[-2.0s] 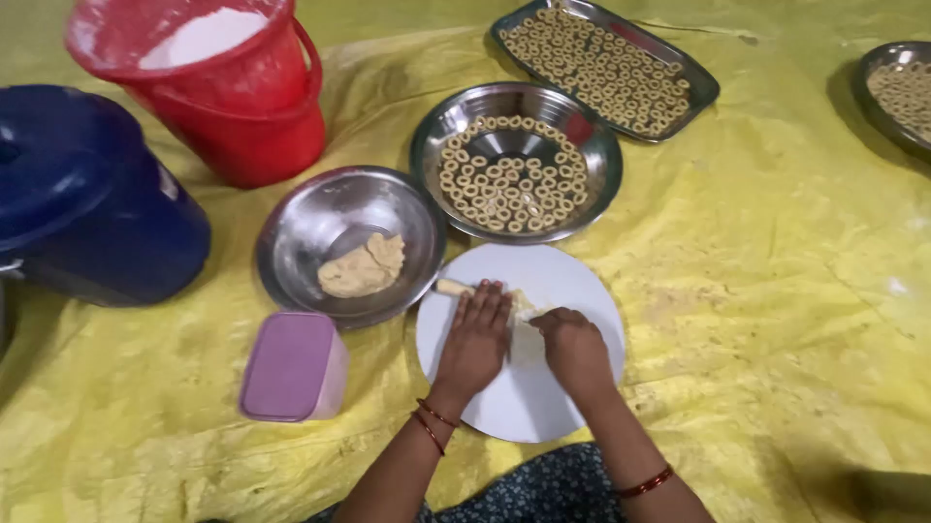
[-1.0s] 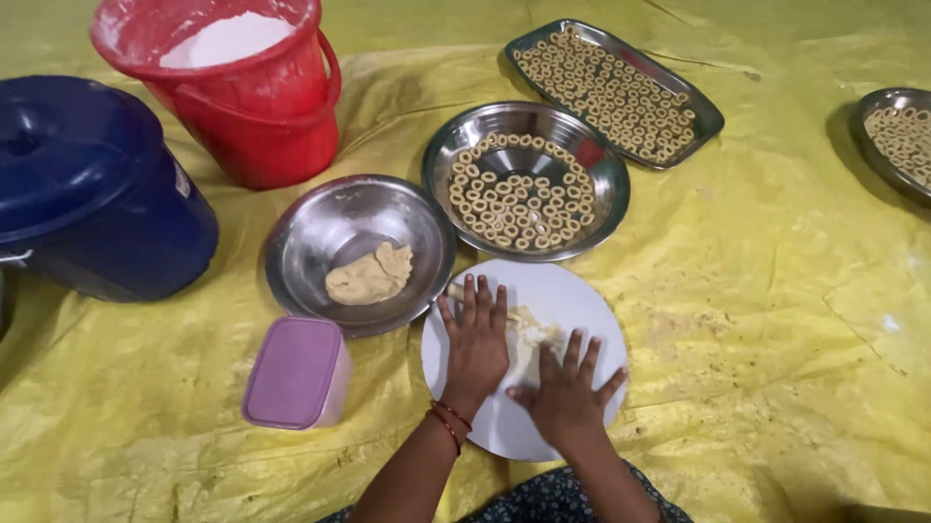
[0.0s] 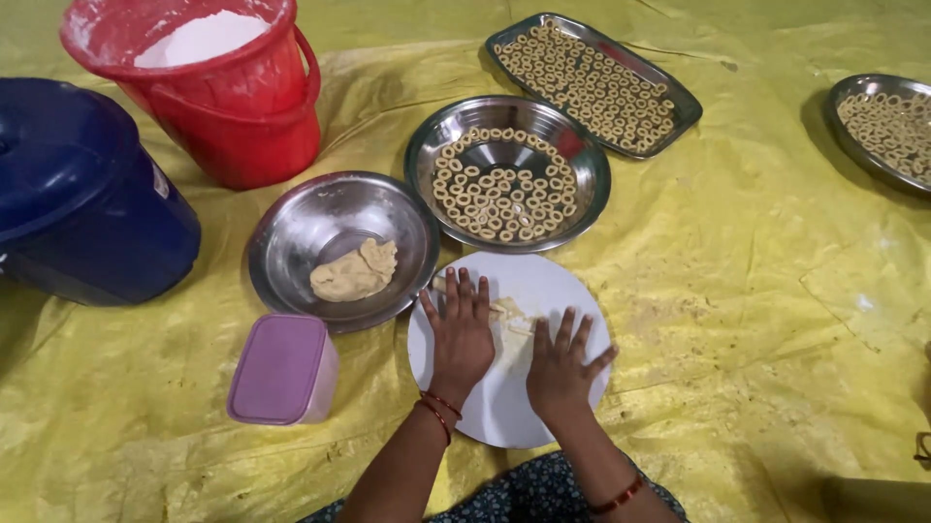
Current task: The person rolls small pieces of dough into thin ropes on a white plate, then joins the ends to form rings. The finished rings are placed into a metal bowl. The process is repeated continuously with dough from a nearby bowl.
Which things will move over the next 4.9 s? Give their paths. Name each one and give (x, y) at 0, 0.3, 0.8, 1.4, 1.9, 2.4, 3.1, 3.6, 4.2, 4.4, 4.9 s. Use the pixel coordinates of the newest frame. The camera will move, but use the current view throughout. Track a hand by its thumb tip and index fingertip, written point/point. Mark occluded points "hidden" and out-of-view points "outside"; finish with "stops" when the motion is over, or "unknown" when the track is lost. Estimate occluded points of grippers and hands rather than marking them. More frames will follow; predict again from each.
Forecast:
left hand: (480, 321)/(480, 278) (479, 321)/(478, 279) (481, 320)/(479, 278) (481, 320)/(477, 277) (479, 319)/(478, 277) (480, 321)/(478, 277) (480, 318)/(478, 276) (482, 317)/(479, 274) (486, 317)/(480, 274) (499, 325)/(480, 276) (484, 320)/(480, 274)
right hand: (546, 358)/(545, 318) (540, 365)/(536, 328) (534, 358)/(526, 316) (522, 356)/(514, 314) (536, 363)/(535, 321) (534, 365)/(528, 321) (543, 361)/(539, 316) (543, 378)/(540, 338) (527, 358)/(519, 316) (524, 381)/(515, 340) (534, 392)/(513, 348)

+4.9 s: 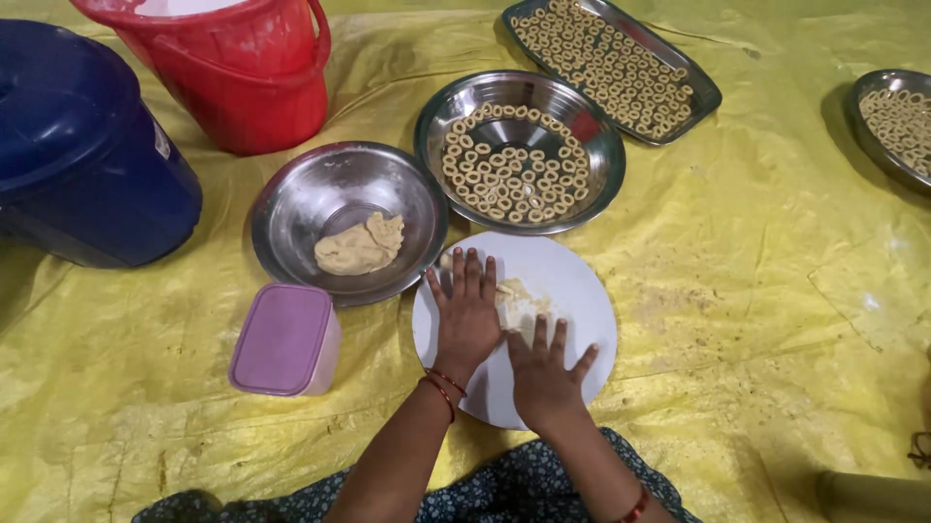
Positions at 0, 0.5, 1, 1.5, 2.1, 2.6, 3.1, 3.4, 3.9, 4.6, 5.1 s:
small dough strip / ring: hidden (526, 318) (508, 330) (501, 323) (502, 320) (505, 334) (502, 337) (501, 335) (498, 321) hidden hidden
left hand: (489, 304)/(487, 257) (484, 299)/(491, 258) (496, 328)/(507, 331) (489, 320)/(491, 313) (489, 311)/(495, 313) (493, 320)/(500, 323) (493, 329)/(489, 305) (489, 329)/(494, 315) (490, 322)/(488, 301) (477, 152)/(482, 146) (477, 143)/(485, 139)
right hand: (537, 377)/(517, 333) (537, 331)/(538, 313) (520, 333)/(520, 325) (532, 319)/(524, 297) (516, 318)/(517, 291) (511, 332)/(506, 292) (509, 331)/(507, 294) (528, 311)/(555, 255) (551, 296)/(572, 257) (554, 312)/(561, 283) (549, 310)/(541, 295)

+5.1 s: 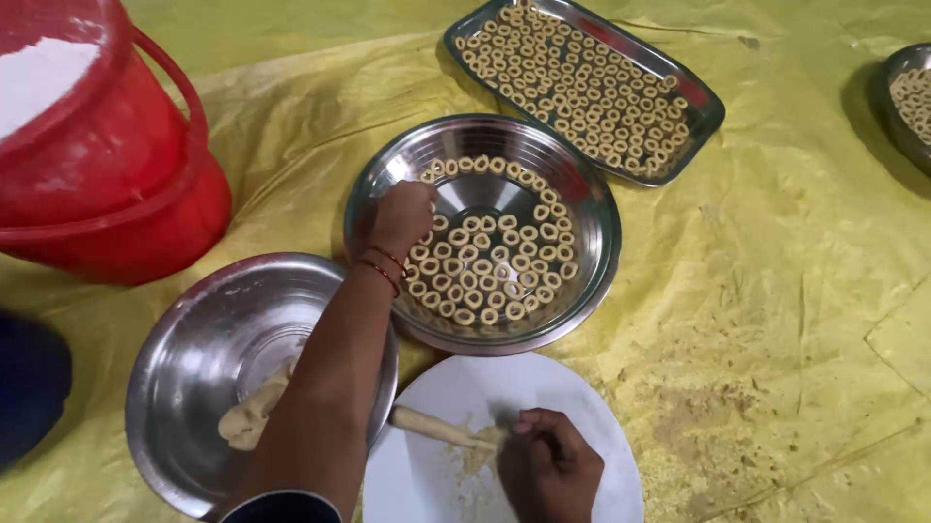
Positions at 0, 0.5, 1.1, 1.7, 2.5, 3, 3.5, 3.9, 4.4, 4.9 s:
thick dough rope: (439, 429) (439, 429) (439, 429) (439, 429) (471, 460) (472, 469) (486, 473) (443, 483) (438, 504) (433, 502)
left hand: (425, 204)/(435, 197) (427, 201)/(436, 197) (420, 199)/(435, 191) (418, 194)/(430, 173) (458, 492)/(463, 466) (451, 506)/(460, 476) (487, 499)/(479, 490) (530, 483)/(478, 417) outside/(492, 455) outside/(498, 450)
right hand: (540, 439)/(527, 420) (533, 439)/(520, 429) (526, 436)/(518, 429) (524, 429)/(517, 424) (587, 441)/(587, 414) (496, 483)/(494, 458) (493, 490)/(502, 463) (556, 427)/(549, 400) (553, 427)/(545, 403) (555, 432)/(537, 401)

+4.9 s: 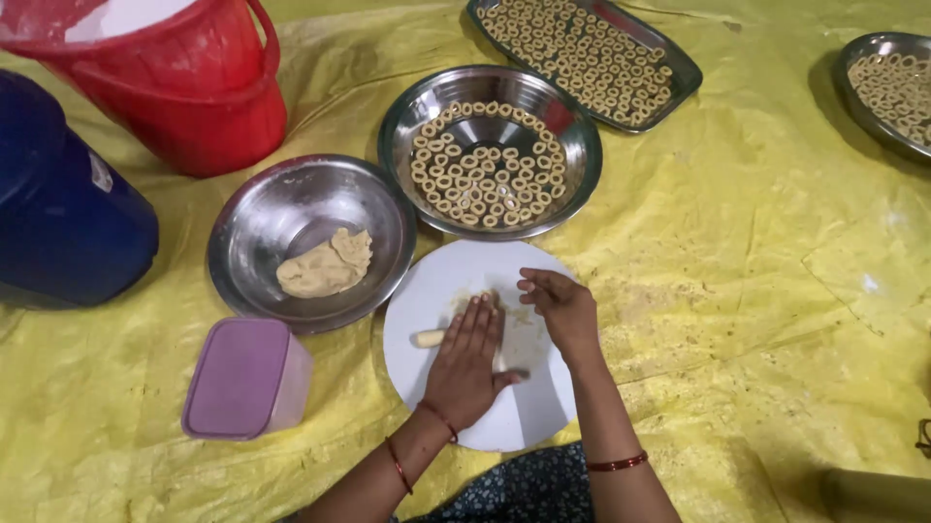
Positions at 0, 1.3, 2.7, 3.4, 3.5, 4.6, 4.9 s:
thick dough rope: (444, 337) (442, 313) (459, 316) (461, 309) (464, 314) stops
left hand: (529, 367)/(495, 300) (525, 318)/(497, 265) (446, 308)/(438, 280) stops
right hand: (538, 292)/(526, 272) (533, 292)/(521, 273) (490, 354)/(483, 316) (494, 344)/(483, 301) (500, 355)/(493, 313) (521, 339)/(499, 297) (524, 350)/(515, 310)

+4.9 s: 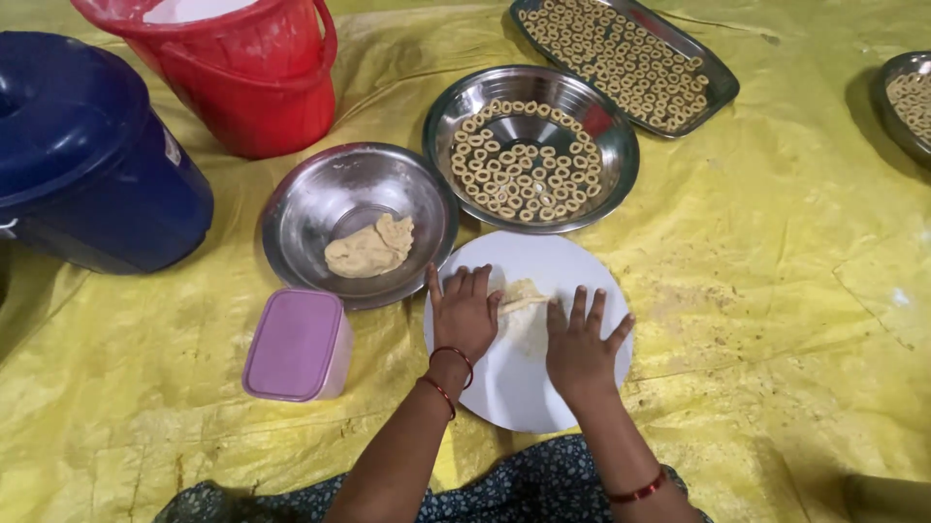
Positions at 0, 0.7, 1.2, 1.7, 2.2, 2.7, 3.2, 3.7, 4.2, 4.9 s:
right hand: (564, 339)/(556, 301) (541, 320)/(517, 282) (533, 318)/(521, 278) (540, 319)/(524, 278) (553, 327)/(536, 290) (560, 325)/(548, 294) (565, 320)/(560, 277) (567, 333)/(557, 294) (567, 319)/(560, 286) (549, 326)/(536, 292)

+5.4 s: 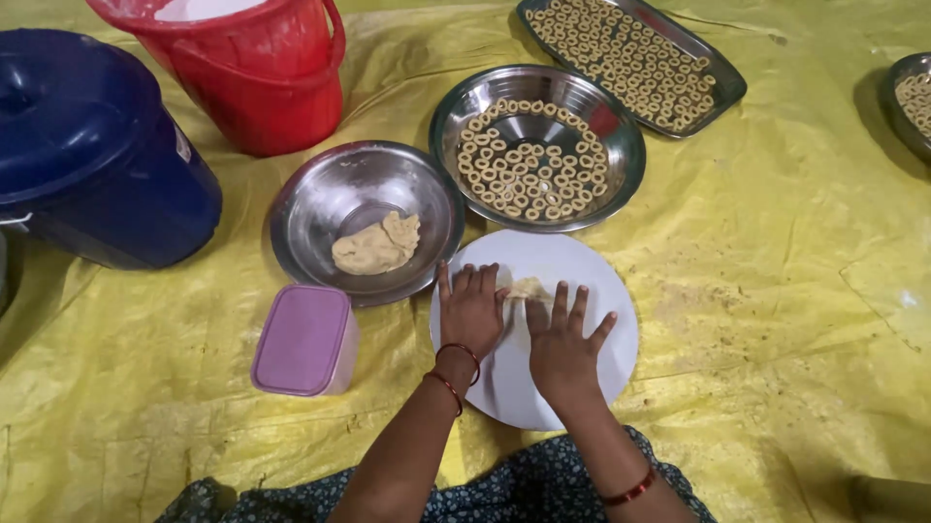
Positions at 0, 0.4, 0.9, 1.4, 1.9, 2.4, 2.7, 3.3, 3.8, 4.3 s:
right hand: (546, 337)/(537, 303) (547, 340)/(539, 306) (553, 340)/(546, 306) (556, 329)/(552, 290) (563, 317)/(562, 274) (571, 320)/(563, 279) (578, 319)/(571, 278) (585, 316)/(580, 273) (525, 341)/(539, 293) (510, 328)/(544, 282)

